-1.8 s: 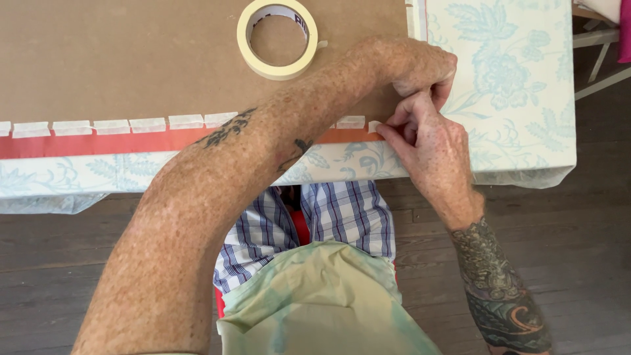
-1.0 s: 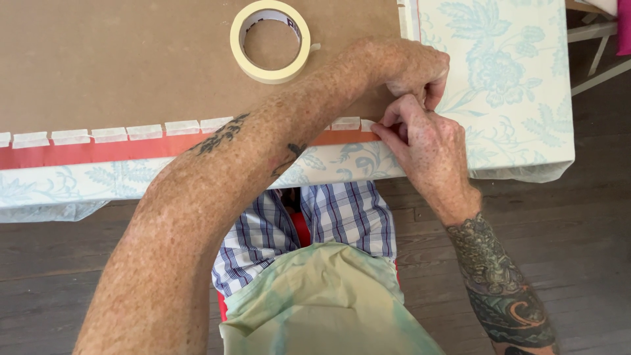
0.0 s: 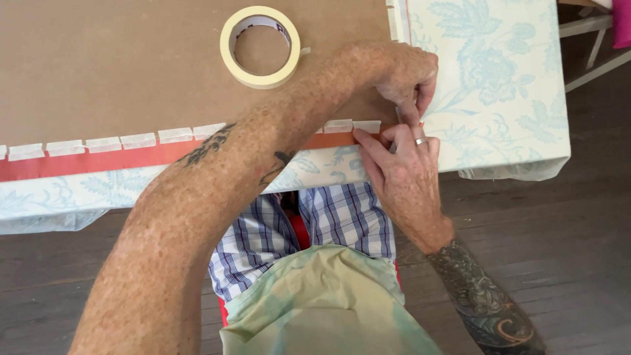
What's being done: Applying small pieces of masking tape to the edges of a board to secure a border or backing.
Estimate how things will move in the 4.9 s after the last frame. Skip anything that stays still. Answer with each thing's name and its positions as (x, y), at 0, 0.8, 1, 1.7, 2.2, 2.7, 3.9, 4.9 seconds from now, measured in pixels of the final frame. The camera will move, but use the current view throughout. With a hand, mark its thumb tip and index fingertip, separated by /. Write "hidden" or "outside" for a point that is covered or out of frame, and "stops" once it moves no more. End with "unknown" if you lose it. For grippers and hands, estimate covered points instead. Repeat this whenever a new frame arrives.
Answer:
small piece of masking tape: (367, 126) (367, 126) (367, 126) (368, 127) (374, 131) (378, 134) (376, 135) (389, 133)
left hand: (414, 132)/(408, 123) (416, 132)/(408, 124) (418, 130)/(419, 125) (348, 129)/(358, 122) (361, 130)/(365, 125) (362, 127)/(345, 131) (354, 120)/(348, 119) (360, 132)/(342, 105)
right hand: (363, 146)/(355, 129) (419, 130)/(437, 117) (410, 132)/(435, 118) (380, 135)/(376, 122) (375, 137)/(378, 127) (373, 133)/(384, 133) (372, 127)/(387, 134) (380, 129)/(401, 109)

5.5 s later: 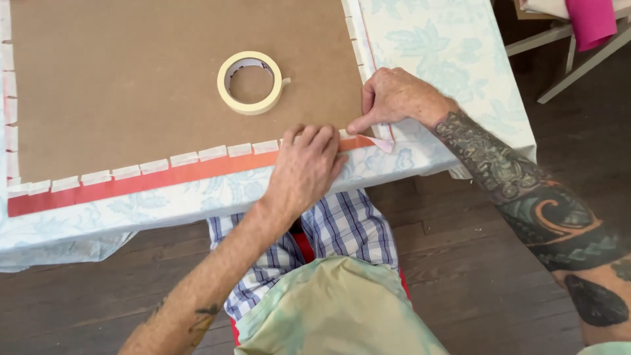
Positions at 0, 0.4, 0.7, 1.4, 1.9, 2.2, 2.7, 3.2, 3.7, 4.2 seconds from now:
masking tape roll: (249, 83) (249, 83) (249, 80) (250, 90) (269, 97) (252, 64) (251, 78) stops
small piece of masking tape: hidden hidden hidden (301, 100) (306, 93) (319, 100) (434, 127) (425, 100) (425, 91) (414, 84)
left hand: (342, 153)/(332, 138) (321, 153)/(306, 111) (271, 131)/(262, 99) (286, 111)/(291, 99) (287, 94)/(292, 94) (286, 77)/(290, 70) (365, 143)/(368, 131) (383, 143)/(381, 140) (382, 138)/(389, 119) (383, 138)/(390, 125)
right hand: (348, 132)/(368, 120) (356, 106)/(360, 87) (351, 117)/(346, 87) (310, 104)/(302, 80) (297, 96)/(296, 91) (299, 110)/(302, 89) (407, 159)/(438, 110) (398, 144)/(439, 94) (390, 143)/(450, 79) (388, 139)/(442, 67)

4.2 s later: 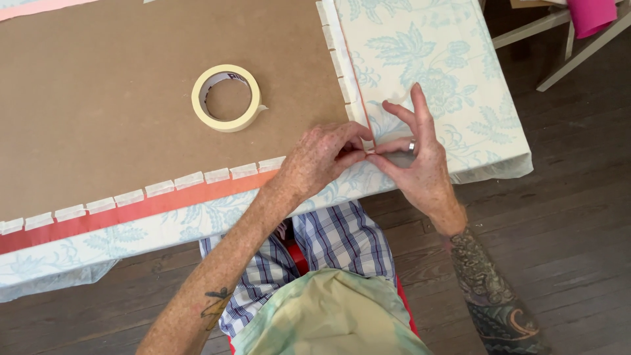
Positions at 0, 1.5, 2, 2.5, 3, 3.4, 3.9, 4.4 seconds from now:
small piece of masking tape: (392, 102) (382, 158) (365, 163) (349, 158) stops
right hand: (370, 158)/(420, 84) (386, 165)/(394, 117) (376, 164)/(372, 158) (360, 156)/(384, 142) (360, 157)/(383, 145) (358, 156)/(380, 153) (360, 156)/(382, 156) (360, 155)/(378, 159)

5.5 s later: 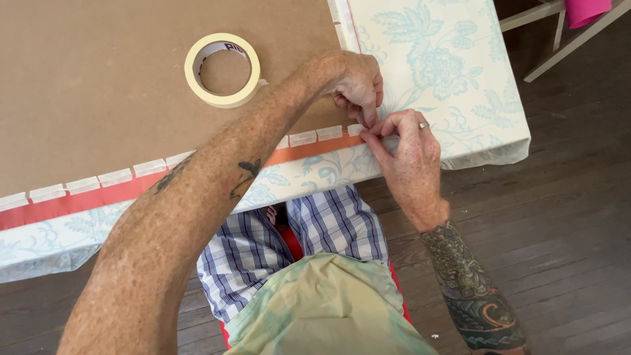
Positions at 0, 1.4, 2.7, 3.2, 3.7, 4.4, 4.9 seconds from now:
small piece of masking tape: (356, 130) (359, 129) (360, 129) (360, 129) (365, 127) (368, 129) (370, 130)
left hand: (370, 128)/(374, 113) (359, 132)/(373, 108) (347, 135)/(368, 120) (345, 136)/(363, 123) (356, 133)/(355, 131) (358, 134)/(356, 133) (360, 137)/(357, 134)
right hand: (363, 134)/(386, 134) (363, 129)/(382, 113) (364, 132)/(378, 118) (365, 133)/(380, 120) (368, 134)/(375, 118) (377, 141)/(379, 123) (382, 140)/(379, 116)

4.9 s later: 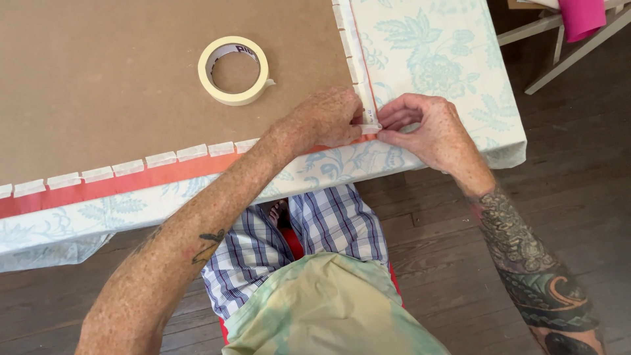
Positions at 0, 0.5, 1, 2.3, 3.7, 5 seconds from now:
left hand: (359, 136)/(356, 134) (359, 134)/(357, 133) (357, 134)/(355, 134) (364, 125)/(362, 121) (353, 124)/(347, 127) (357, 125)/(349, 128)
right hand: (380, 138)/(377, 116) (380, 134)/(375, 110) (375, 140)/(372, 118) (377, 132)/(374, 103) (373, 125)/(376, 106) (375, 123)/(373, 101)

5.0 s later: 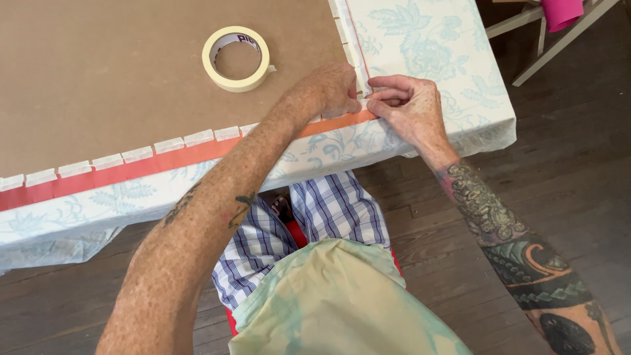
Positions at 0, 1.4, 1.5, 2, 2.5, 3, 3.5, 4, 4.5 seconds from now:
small piece of masking tape: (363, 105) (362, 107) (362, 106) (362, 109) (360, 113) stops
left hand: (353, 109)/(346, 112) (352, 114)/(339, 104) (353, 116)/(340, 100) (354, 118)/(334, 95) (354, 119)/(318, 85) (351, 116)/(346, 94) (351, 135)/(362, 99) (372, 159)/(360, 110) (380, 165)/(362, 114)
right hand: (370, 104)/(367, 84) (369, 108)/(386, 82) (368, 109)/(383, 82) (370, 110)/(378, 85) (367, 112)/(386, 103) (367, 113)/(384, 106) (367, 113)/(386, 106) (379, 89)/(377, 88) (362, 103)/(367, 108)

